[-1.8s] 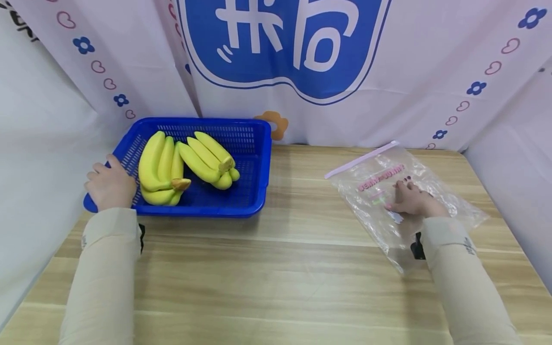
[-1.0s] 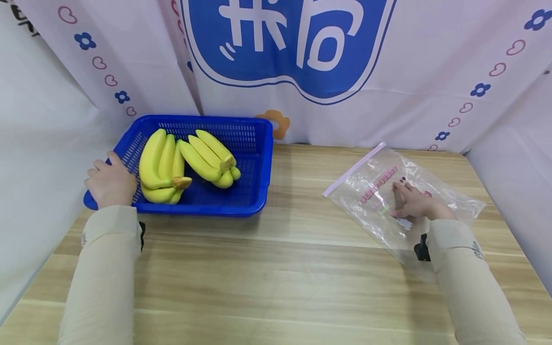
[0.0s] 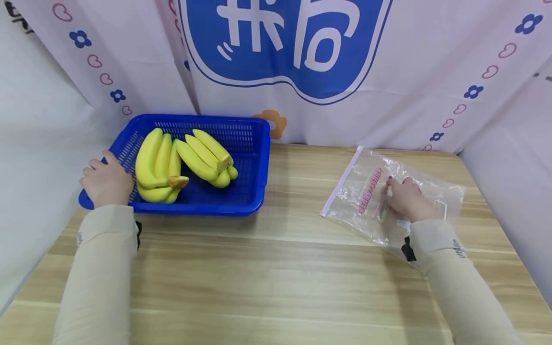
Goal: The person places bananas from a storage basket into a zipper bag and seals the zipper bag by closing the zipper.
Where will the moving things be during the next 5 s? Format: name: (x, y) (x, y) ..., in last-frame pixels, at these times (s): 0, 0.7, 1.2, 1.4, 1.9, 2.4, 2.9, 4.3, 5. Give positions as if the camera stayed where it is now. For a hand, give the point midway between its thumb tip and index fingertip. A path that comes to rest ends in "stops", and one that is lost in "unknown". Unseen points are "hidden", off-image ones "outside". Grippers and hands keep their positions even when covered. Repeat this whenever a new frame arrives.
clear plastic zipper bag: (395, 201) (395, 200) (393, 196) (392, 196) (391, 199) (391, 199) (392, 200) (383, 191) (385, 187)
right hand: (374, 190) (368, 199) (367, 192) (366, 191) (363, 191) (358, 190) (319, 198) (334, 200) (343, 182)

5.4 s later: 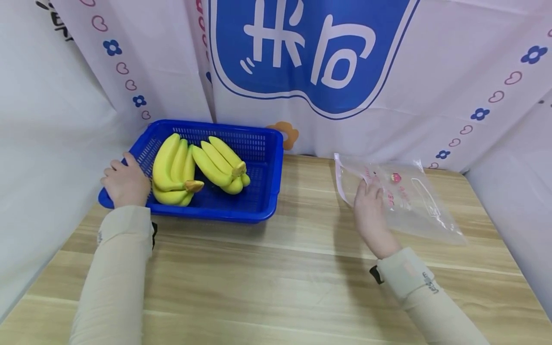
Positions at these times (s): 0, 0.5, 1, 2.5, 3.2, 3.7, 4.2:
left hand: (126, 163) (126, 163) (127, 163) (127, 164) (128, 164) (126, 160) (175, 136)
right hand: (357, 192) (361, 190) (361, 183) (366, 175) stops

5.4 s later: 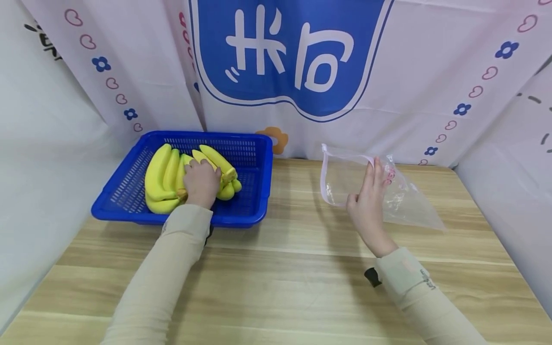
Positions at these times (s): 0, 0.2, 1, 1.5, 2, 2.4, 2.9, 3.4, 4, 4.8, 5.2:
bunch of yellow bananas: (214, 172) (215, 172) (216, 171) (220, 170) (224, 170) (235, 169) (237, 175) (237, 175) (232, 170) (233, 161) (233, 148)
left hand: (204, 167) (206, 168) (207, 163) (212, 161) (215, 160) (218, 165) (221, 171) (221, 173) (213, 170) (211, 168) (207, 151)

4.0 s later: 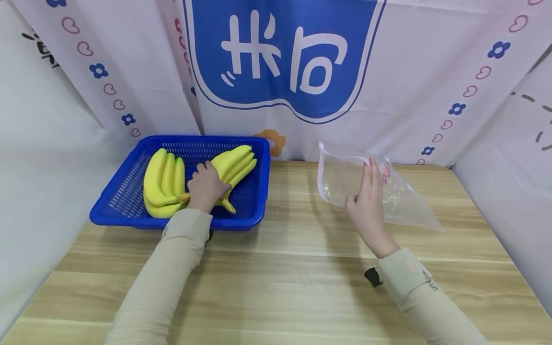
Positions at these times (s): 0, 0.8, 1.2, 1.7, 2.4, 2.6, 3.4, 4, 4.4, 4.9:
bunch of yellow bananas: (229, 172) (230, 163) (230, 151) (255, 144) (290, 152) (297, 158) (315, 168) stops
left hand: (211, 173) (208, 172) (204, 154) (229, 148) (263, 151) (270, 154) (287, 169) (288, 160) stops

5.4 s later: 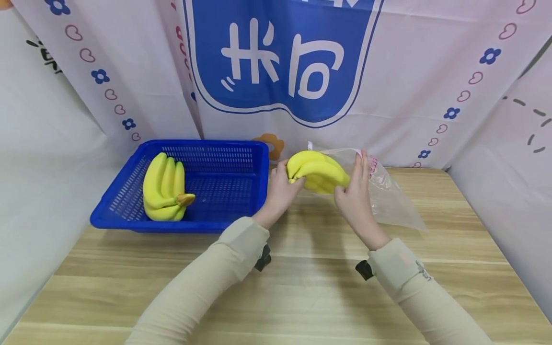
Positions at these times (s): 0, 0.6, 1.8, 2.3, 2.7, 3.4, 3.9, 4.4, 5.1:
bunch of yellow bananas: (317, 172) (320, 172) (332, 178) (338, 185) (344, 189) (347, 190) (349, 191) (352, 193) hidden
left hand: (289, 170) (292, 169) (305, 173) (307, 178) (304, 174) (252, 153) (215, 155) (180, 166) (145, 178)

